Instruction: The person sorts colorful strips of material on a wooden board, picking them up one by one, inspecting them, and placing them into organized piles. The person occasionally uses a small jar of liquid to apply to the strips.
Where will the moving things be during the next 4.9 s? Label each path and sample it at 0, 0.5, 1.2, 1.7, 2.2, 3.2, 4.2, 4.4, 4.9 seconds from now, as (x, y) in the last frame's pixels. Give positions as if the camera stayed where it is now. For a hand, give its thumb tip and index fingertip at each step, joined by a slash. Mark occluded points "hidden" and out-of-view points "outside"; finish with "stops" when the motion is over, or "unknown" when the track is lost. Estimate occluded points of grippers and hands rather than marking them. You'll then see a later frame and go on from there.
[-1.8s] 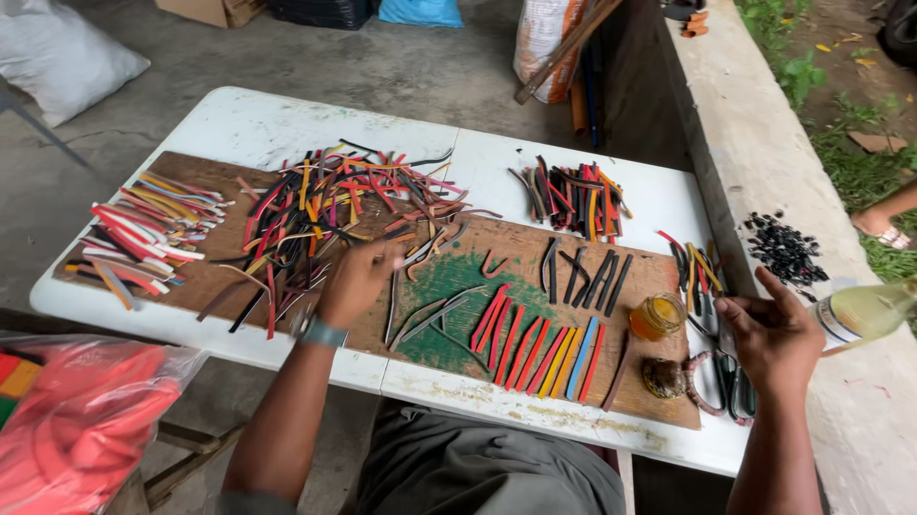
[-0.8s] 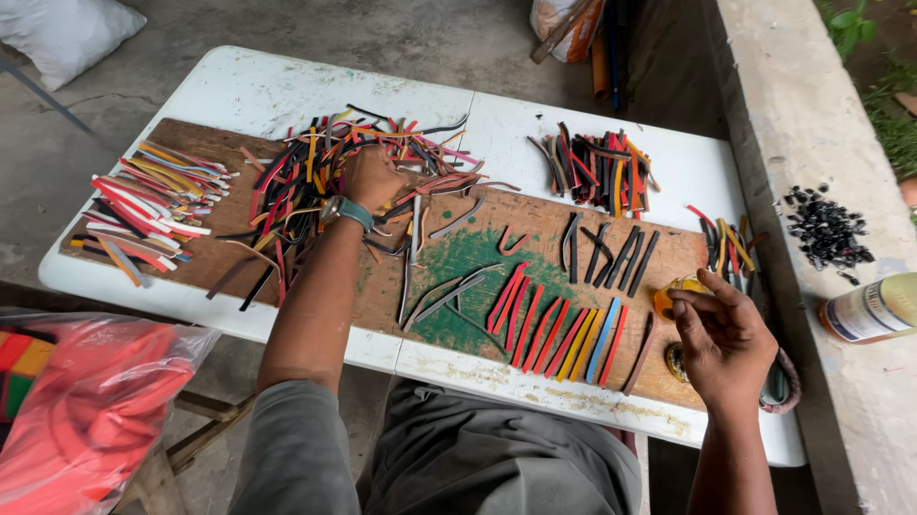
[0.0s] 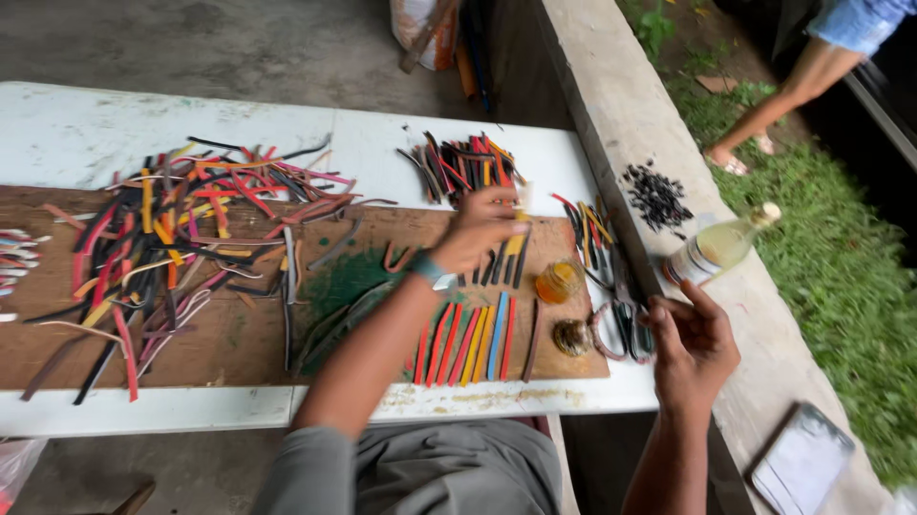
short curved yellow strip: (519, 232) (549, 233) stops
left hand: (520, 226)/(519, 198) (402, 203)/(399, 194) (252, 233)/(244, 212) (350, 211)/(357, 186) (250, 226)/(261, 215) (221, 236)/(216, 221) (221, 232)/(227, 231) (223, 228)/(215, 221) (269, 260)/(262, 221)
right hand: (661, 310)/(686, 287) (652, 318)/(672, 303) (639, 310)/(660, 293) (637, 310)/(659, 293) (623, 314)/(641, 300) (587, 328)/(603, 310) (573, 334)/(589, 305) (572, 333)/(586, 304) (544, 336)/(556, 304)

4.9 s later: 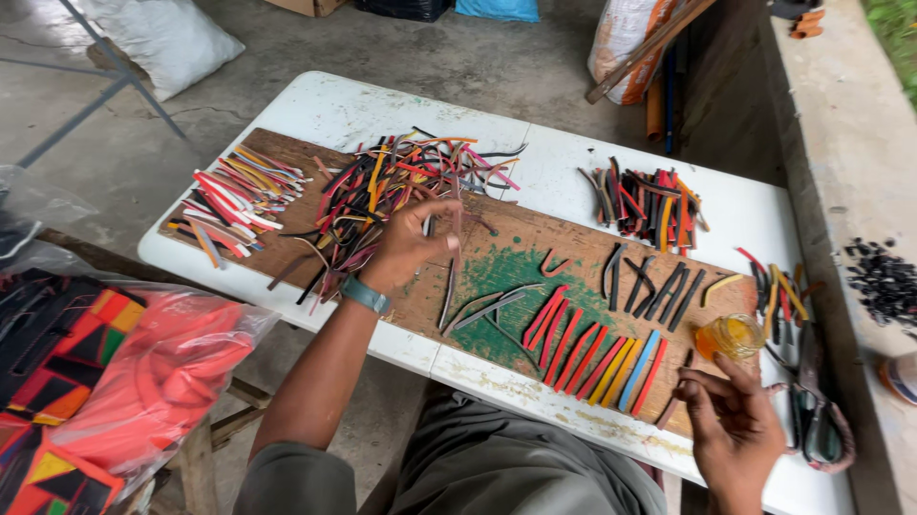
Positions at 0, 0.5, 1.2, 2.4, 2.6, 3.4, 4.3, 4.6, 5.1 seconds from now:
brown strip: (457, 226) (578, 305) (606, 376) (598, 366) (610, 370) (614, 370) (619, 358) (609, 339) (616, 322)
left hand: (454, 241)/(457, 210) (573, 323)/(586, 283) (601, 364)/(624, 328) (593, 360)/(612, 324) (599, 366)/(625, 325) (609, 361)/(637, 321) (603, 359)/(624, 318) (598, 346)/(610, 313) (604, 352)/(616, 294)
right hand: (692, 388)/(716, 360) (577, 361)/(611, 317) (688, 421)/(653, 349) (739, 356)/(749, 338) (714, 387)/(723, 338) (642, 429)/(639, 363) (628, 433)/(638, 363) (633, 441)/(649, 378) (627, 419)/(630, 351)

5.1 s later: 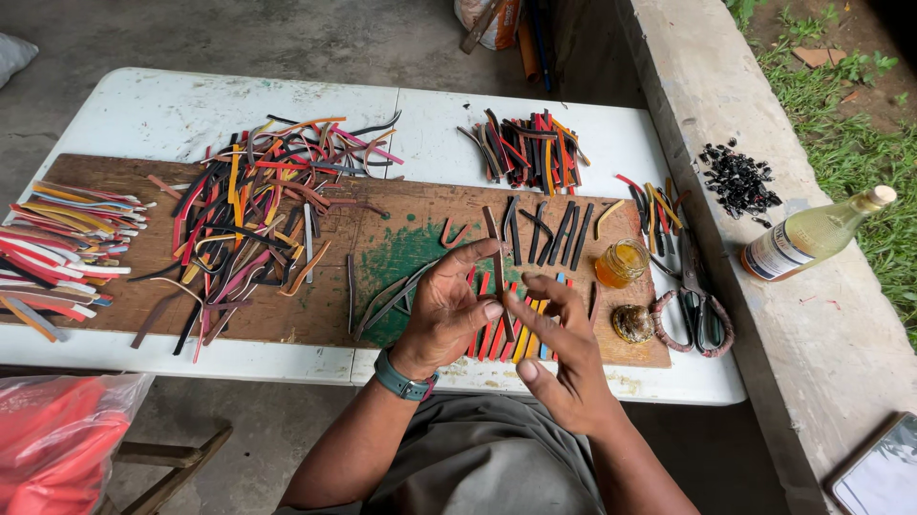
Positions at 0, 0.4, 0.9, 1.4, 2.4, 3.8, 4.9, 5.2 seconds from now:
brown strip: (500, 275) (499, 265) (511, 282) (494, 286) (393, 302) (439, 306) stops
left hand: (495, 308)/(495, 247) (497, 311)/(494, 232) (497, 332)/(512, 245) (476, 334)/(486, 250) (391, 315)/(387, 277) (380, 263)/(371, 246) (277, 215)/(255, 212) (303, 222)/(295, 218)
right hand: (527, 367)/(519, 300) (520, 366)/(513, 303) (531, 358)/(518, 301) (554, 317)/(544, 261) (461, 341)/(461, 280) (613, 319)/(641, 283) (627, 313)/(652, 283) (633, 315)/(659, 284)

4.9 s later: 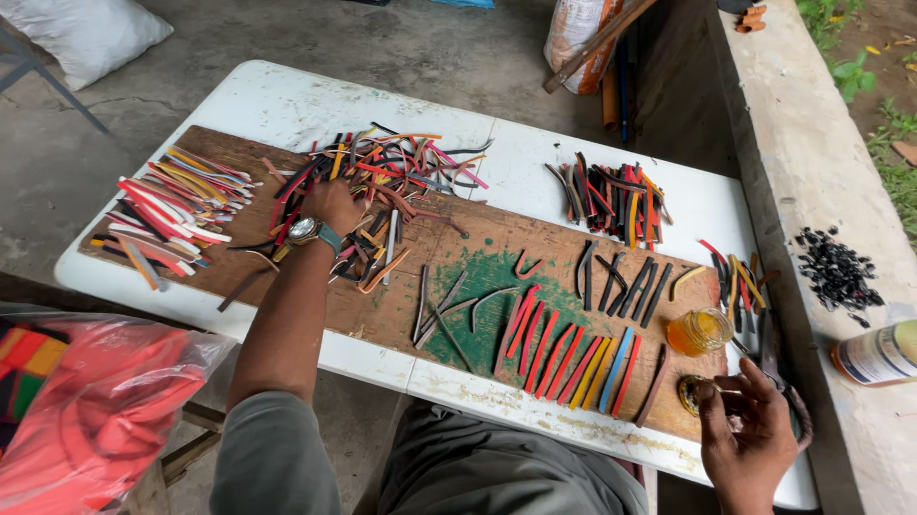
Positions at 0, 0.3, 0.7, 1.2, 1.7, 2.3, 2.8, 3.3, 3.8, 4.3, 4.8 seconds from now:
black strip: hidden hidden hidden hidden hidden (466, 290) (564, 377) (580, 389) (570, 385) (567, 384) (563, 374)
left hand: (363, 208)/(344, 201) (386, 220)/(379, 215) (356, 207)/(351, 202) (366, 229)/(369, 223) (388, 259)/(401, 257) (473, 273)/(479, 251) (558, 358)/(577, 320) (578, 367)/(603, 329) (574, 363)/(599, 326) (574, 357)/(597, 321) (567, 349)/(581, 320)
right hand: (706, 387)/(741, 362) (711, 391)/(748, 365) (702, 393)/(735, 367) (686, 383)/(715, 361) (704, 350)/(726, 314) (677, 354)/(696, 326) (697, 378)/(717, 343) (639, 417)/(640, 338) (617, 422)/(620, 349) (599, 439)/(599, 375) (660, 390)/(678, 352)

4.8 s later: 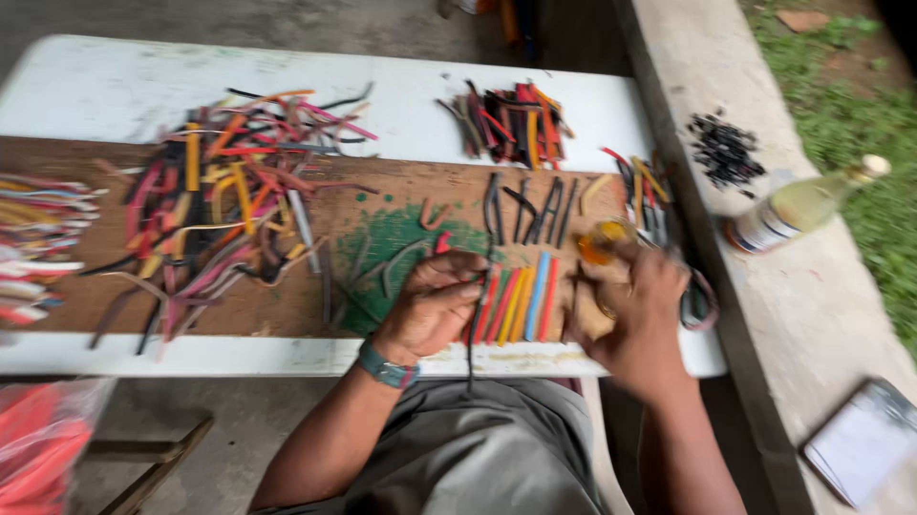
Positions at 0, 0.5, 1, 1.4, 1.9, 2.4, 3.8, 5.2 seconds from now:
black strip: (477, 318) (491, 291) (493, 290) (497, 279) (498, 273) (493, 276) (493, 200) (493, 200)
left hand: (475, 293)/(482, 260) (476, 304)/(482, 253) (484, 297)/(498, 239) (484, 315)/(499, 227) (485, 319)/(503, 215) (484, 325)/(501, 218) (458, 199)/(459, 171) (237, 201)/(237, 199)
right hand: (570, 307)/(579, 267) (595, 266)/(602, 236) (527, 362)/(508, 302) (522, 378)/(505, 314) (516, 394)/(510, 341) (518, 405)/(502, 348) (610, 339)/(622, 294) (600, 257)/(613, 223)

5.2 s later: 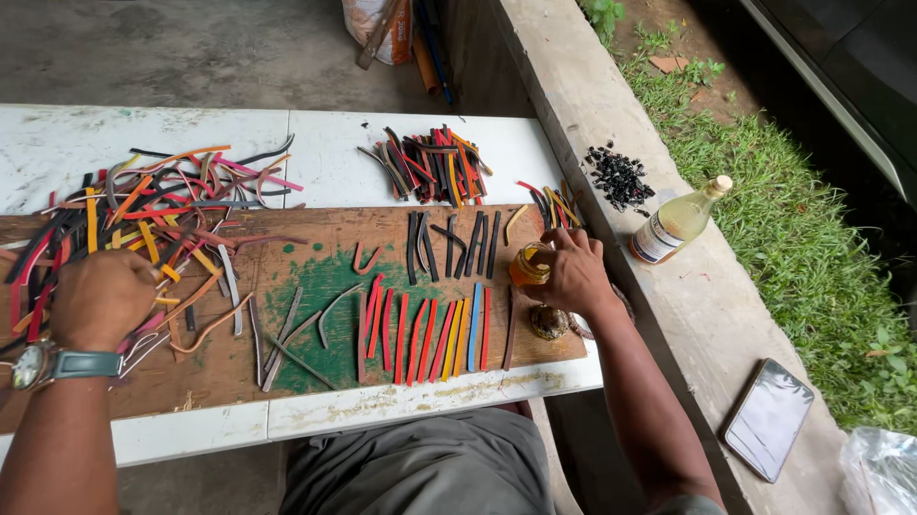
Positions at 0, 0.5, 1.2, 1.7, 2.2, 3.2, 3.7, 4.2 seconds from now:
long black strip: hidden (218, 237) (451, 326) (447, 361) (443, 351) (439, 344) (427, 335) (429, 310)
left hand: (148, 275)/(148, 273) (216, 251)/(206, 229) (432, 359)/(448, 300) (436, 371)/(453, 311) (430, 366)/(444, 312) (422, 359)/(432, 318) (416, 340)/(424, 312) (418, 366)/(427, 286)
right hand: (525, 295)/(533, 262) (541, 301)/(546, 262) (509, 382)/(483, 300) (499, 358)/(495, 281) (486, 389)/(466, 329) (477, 358)/(471, 287) (456, 416)/(437, 360) (450, 410)/(438, 356)

